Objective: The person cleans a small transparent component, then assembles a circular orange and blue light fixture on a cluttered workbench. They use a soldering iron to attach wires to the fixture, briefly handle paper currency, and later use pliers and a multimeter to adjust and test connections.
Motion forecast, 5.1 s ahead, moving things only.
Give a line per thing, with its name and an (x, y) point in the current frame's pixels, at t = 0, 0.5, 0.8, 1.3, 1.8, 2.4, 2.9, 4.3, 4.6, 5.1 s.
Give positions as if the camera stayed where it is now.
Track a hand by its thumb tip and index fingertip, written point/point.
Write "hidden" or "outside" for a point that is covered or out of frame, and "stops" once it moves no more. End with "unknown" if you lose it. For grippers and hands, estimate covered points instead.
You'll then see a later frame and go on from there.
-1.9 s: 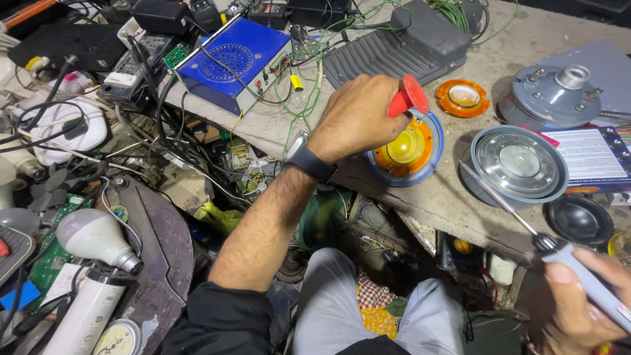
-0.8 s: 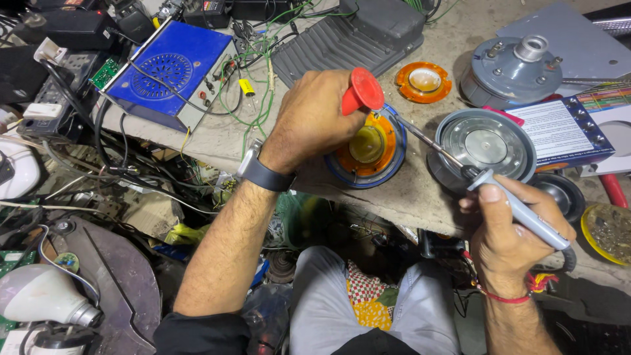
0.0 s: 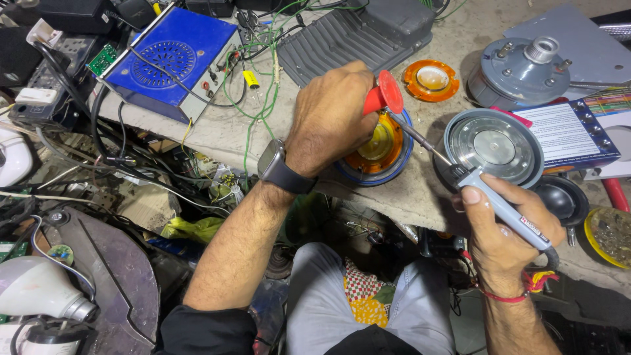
grey soldering iron: (471, 178) (461, 181) (460, 182) (472, 172) (479, 160) (481, 156) (480, 157) (469, 166) (472, 167) (476, 166)
red solder spool: (384, 95) (386, 94) (387, 93) (392, 92) (391, 92) (390, 94) (388, 91) (384, 103) (362, 102) (360, 98)
right hand: (473, 189)/(487, 182) (459, 191)/(475, 184) (456, 193)/(473, 184) (473, 181)/(486, 172) (489, 164)/(486, 164) (496, 158)/(490, 160) (493, 160)/(490, 163) (472, 176)/(481, 166) (473, 176)/(481, 166) (479, 177)/(488, 164)

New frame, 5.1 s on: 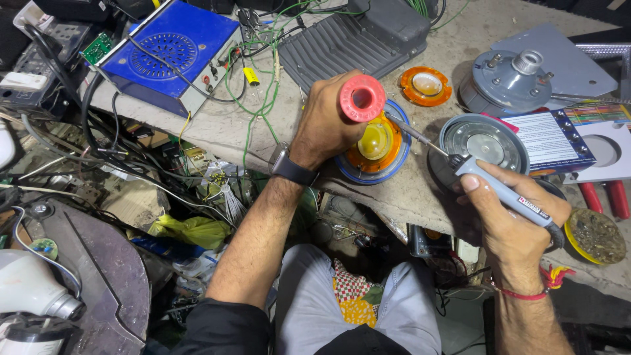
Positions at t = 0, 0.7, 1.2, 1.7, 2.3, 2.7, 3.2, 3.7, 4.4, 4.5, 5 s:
grey soldering iron: (469, 167) (475, 167) (475, 169) (464, 172) (472, 178) (484, 185) (466, 173) (466, 176) (465, 175) (468, 173) (497, 181)
right hand: (472, 177)/(480, 165) (483, 175)/(484, 170) (481, 176)/(484, 172) (467, 181)/(480, 174) (469, 187)/(489, 174) (482, 194)/(499, 183) (466, 184)/(483, 171) (467, 185)/(483, 175) (465, 183)/(483, 171) (466, 183)/(484, 170) (499, 191)/(512, 178)

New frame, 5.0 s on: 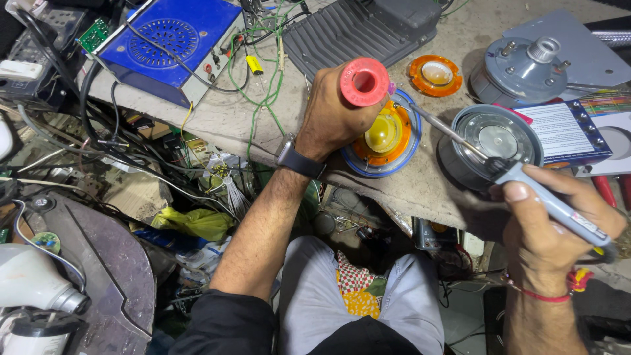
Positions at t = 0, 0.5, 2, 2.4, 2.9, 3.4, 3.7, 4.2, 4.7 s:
grey soldering iron: (511, 174) (519, 183) (477, 153) (518, 176) outside outside outside outside hidden
red solder spool: (364, 82) (362, 81) (366, 81) (364, 79) (342, 59) (426, 61) (421, 74) (440, 107) (440, 107)
left hand: (385, 92)/(377, 82) (385, 90)/(376, 80) (387, 90)/(381, 76) (386, 90)/(376, 80) (382, 66)/(364, 60) (434, 102)/(425, 92) (427, 95)/(418, 69) outside unknown
right hand: (514, 183)/(527, 170) (523, 196)/(537, 185) (479, 165)/(495, 150) (521, 193)/(537, 178) unknown

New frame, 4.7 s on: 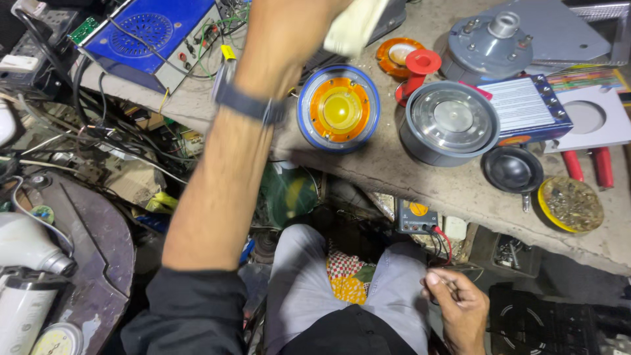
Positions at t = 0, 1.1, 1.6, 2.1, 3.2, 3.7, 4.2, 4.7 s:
bunch of banknotes: hidden (325, 241) (331, 244) (334, 240) (339, 242) (341, 270) (327, 265) (328, 283)
right hand: (433, 278)/(432, 271) (334, 245)/(335, 227) (339, 236)/(335, 226) (346, 230)/(344, 215) (341, 231)/(337, 216) (341, 254)/(336, 241) (348, 242)/(337, 235) (325, 266)/(330, 271)

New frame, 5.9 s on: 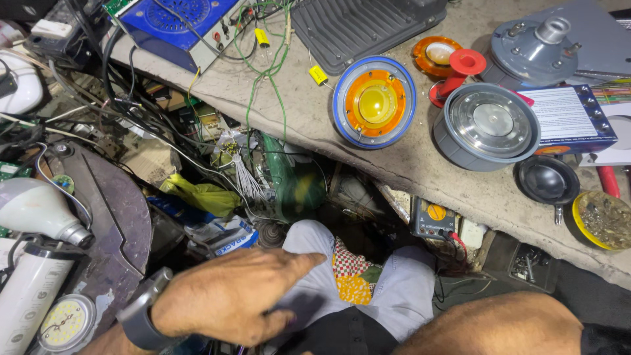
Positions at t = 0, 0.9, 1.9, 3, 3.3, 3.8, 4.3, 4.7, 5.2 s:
round orange and blue fixture: (375, 103) (375, 103) (375, 102) (370, 120) (376, 126) stops
left hand: (290, 322)/(320, 250) (302, 262)/(320, 196) (345, 120)/(333, 91) (347, 91)/(353, 79) (365, 97)/(367, 78) (367, 105)/(370, 78) (365, 99)/(365, 75) (360, 95)/(360, 73) (352, 89)/(359, 73)
right hand: (364, 324)/(348, 305) (286, 351)/(271, 340) (383, 202)/(385, 173) (411, 123)/(421, 128) (415, 133)/(421, 109) (410, 138)/(387, 103) (400, 137)/(390, 100) (411, 138)/(405, 106) (465, 233)/(474, 219)

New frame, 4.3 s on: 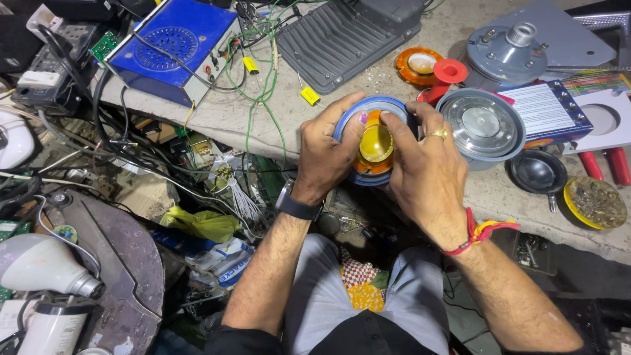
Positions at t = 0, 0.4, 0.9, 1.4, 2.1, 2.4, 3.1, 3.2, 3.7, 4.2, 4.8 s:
round orange and blue fixture: (375, 141) (373, 139) (375, 138) (373, 139) (378, 134) (373, 130) (417, 107) stops
blue and white printed box: (542, 113) (542, 113) (542, 113) (542, 113) (542, 113) (542, 113) outside outside outside outside (612, 124)
grey metal cover with threaded neck: (506, 54) (506, 54) (506, 54) (506, 54) (506, 54) (506, 54) (506, 54) (506, 54) (518, 61) (550, 60) (609, 60)
left hand: (363, 117)/(360, 94) (357, 113)/(354, 92) (349, 107)/(352, 92) (345, 109)/(352, 96) (348, 87)/(339, 85) (341, 96)/(338, 94) (309, 87)/(296, 77) (374, 85)/(354, 72) (530, 98)/(511, 30) unknown
right hand: (401, 148)/(388, 115) (411, 148)/(403, 120) (474, 233)/(481, 218) outside/(619, 316) outside (605, 176)/outside outside outside outside outside (614, 134)/outside

